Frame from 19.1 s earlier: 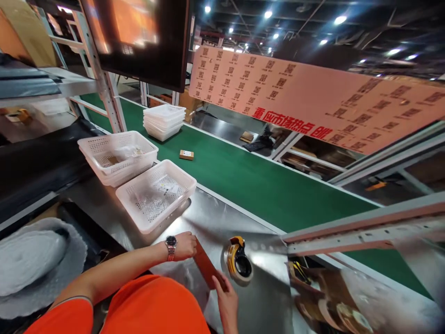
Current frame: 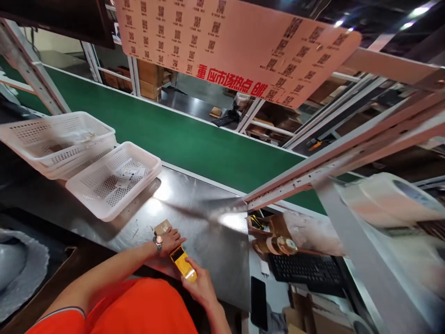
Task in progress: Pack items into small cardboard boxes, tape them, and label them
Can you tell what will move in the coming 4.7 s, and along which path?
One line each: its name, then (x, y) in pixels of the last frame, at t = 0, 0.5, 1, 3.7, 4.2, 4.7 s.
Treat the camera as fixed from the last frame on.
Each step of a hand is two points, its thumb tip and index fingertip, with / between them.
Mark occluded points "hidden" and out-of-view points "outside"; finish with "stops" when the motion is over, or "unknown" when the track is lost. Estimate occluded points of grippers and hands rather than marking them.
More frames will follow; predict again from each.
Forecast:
small brown cardboard box: (164, 232) (171, 246) (159, 228) (162, 223) (158, 222) (153, 221)
yellow tape dispenser with tape roll: (184, 263) (184, 252) (172, 240) (201, 222) stops
white printed shipping label: (131, 172) (131, 172) (131, 172) (125, 172) (142, 195) (163, 233)
left hand: (172, 252)/(185, 240) (173, 255)/(183, 238) (147, 233)/(160, 215) (124, 183)/(123, 182) (146, 209)/(146, 214) (169, 247)/(170, 246)
right hand: (184, 281)/(183, 260) (188, 269)/(183, 250) (174, 253)/(171, 239) (165, 222)/(173, 225) unknown

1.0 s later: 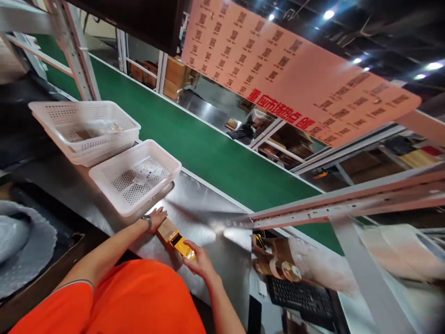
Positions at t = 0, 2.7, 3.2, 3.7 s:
yellow tape dispenser with tape roll: (182, 247) (209, 233) stops
white printed shipping label: (149, 171) (144, 170) (164, 198) (183, 241)
left hand: (156, 234)/(169, 218) (140, 179)/(139, 178) (165, 213)/(163, 216) (184, 255)/(182, 253)
right hand: (185, 261)/(181, 245) (176, 227)/(181, 230) unknown

